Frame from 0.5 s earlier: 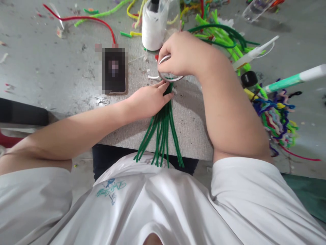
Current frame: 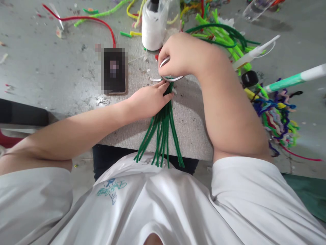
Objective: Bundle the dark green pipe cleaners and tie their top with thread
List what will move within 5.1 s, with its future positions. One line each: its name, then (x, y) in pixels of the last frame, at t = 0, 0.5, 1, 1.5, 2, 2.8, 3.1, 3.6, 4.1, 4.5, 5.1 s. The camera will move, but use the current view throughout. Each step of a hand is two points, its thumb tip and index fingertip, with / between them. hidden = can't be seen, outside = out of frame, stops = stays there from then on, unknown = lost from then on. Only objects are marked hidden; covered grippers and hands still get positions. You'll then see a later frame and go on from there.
white tape roll: (171, 69) (174, 70) (172, 69) (171, 69) (189, 45) (196, 75) stops
left hand: (159, 99)/(172, 93) (159, 101)/(171, 95) (161, 98)/(170, 95) (161, 99)/(169, 94) (159, 99)/(171, 93) (160, 98)/(169, 95) (161, 100)/(166, 99) (160, 101)/(166, 99) (159, 100)/(169, 92) (163, 103)/(169, 97) (161, 101)/(164, 99)
right hand: (166, 70)/(161, 74) (164, 72)/(162, 75) (158, 71)/(159, 71) (158, 70)/(159, 67) (182, 44)/(179, 44) (167, 79)/(161, 79) (166, 81)/(163, 79) (169, 84)/(165, 81) (166, 84)/(162, 80) (167, 83)/(157, 82) (166, 85)/(155, 84)

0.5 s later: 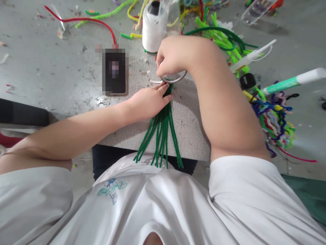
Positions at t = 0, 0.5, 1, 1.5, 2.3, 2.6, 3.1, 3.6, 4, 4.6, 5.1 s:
white tape roll: (173, 72) (172, 71) (171, 71) (188, 48) (195, 76) stops
left hand: (159, 102)/(170, 96) (160, 100)/(169, 96) (161, 100)/(169, 96) (159, 100)/(170, 95) (160, 100)/(169, 96) (160, 101)/(166, 100) (159, 102)/(165, 100) (159, 101)/(169, 94) (163, 104)/(168, 99) (161, 102)/(164, 100) (158, 90)/(162, 89)
right hand: (163, 74)/(161, 77) (158, 73)/(158, 73) (158, 72)/(159, 69) (181, 47)/(178, 47) (167, 80)/(160, 81) (166, 82)/(163, 80) (168, 86)/(164, 83) (165, 86)/(161, 82) (167, 85)/(157, 84) (165, 86)/(155, 86) (167, 86)/(156, 86)

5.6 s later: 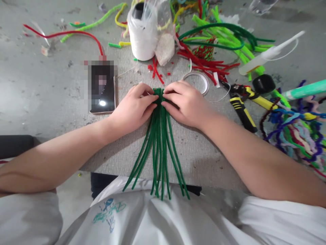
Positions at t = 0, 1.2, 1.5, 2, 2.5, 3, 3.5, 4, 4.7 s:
left hand: (152, 103)/(159, 100) (156, 112)/(162, 108) (156, 113)/(167, 106) stops
right hand: (161, 102)/(156, 104) (163, 103)/(157, 103) (164, 101)/(158, 104) (166, 100)/(159, 104) (167, 99)/(157, 86) (166, 97)/(157, 92) (164, 96)/(156, 92) (165, 96)/(159, 93) (162, 95)/(156, 89)

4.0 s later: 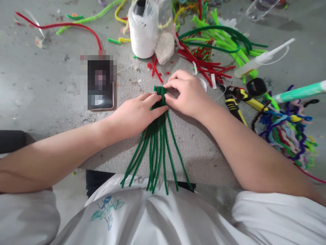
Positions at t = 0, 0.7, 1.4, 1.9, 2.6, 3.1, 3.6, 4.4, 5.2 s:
left hand: (151, 112)/(166, 108) (152, 112)/(164, 106) (154, 109)/(160, 105) (152, 109)/(160, 104) (151, 109)/(161, 103) stops
right hand: (163, 95)/(157, 92) (160, 94)/(155, 88) (161, 94)/(156, 91) (161, 93)/(155, 89) (162, 91)/(157, 90) (161, 92)/(156, 89) (162, 92)/(157, 91) (164, 94)/(156, 85) (162, 94)/(153, 93)

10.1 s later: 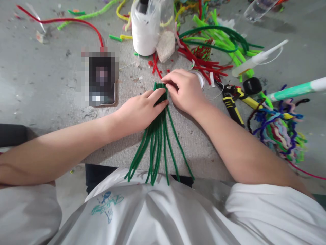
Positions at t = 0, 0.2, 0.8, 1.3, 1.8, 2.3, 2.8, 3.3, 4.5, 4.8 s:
right hand: (166, 86)/(157, 87) (166, 86)/(158, 86) (165, 86)/(159, 88) (163, 88)/(159, 91) (163, 89)/(160, 90) (163, 89)/(156, 88) (162, 88)/(155, 90) (161, 89)/(155, 92) (160, 89)/(150, 91) (159, 89)/(150, 92)

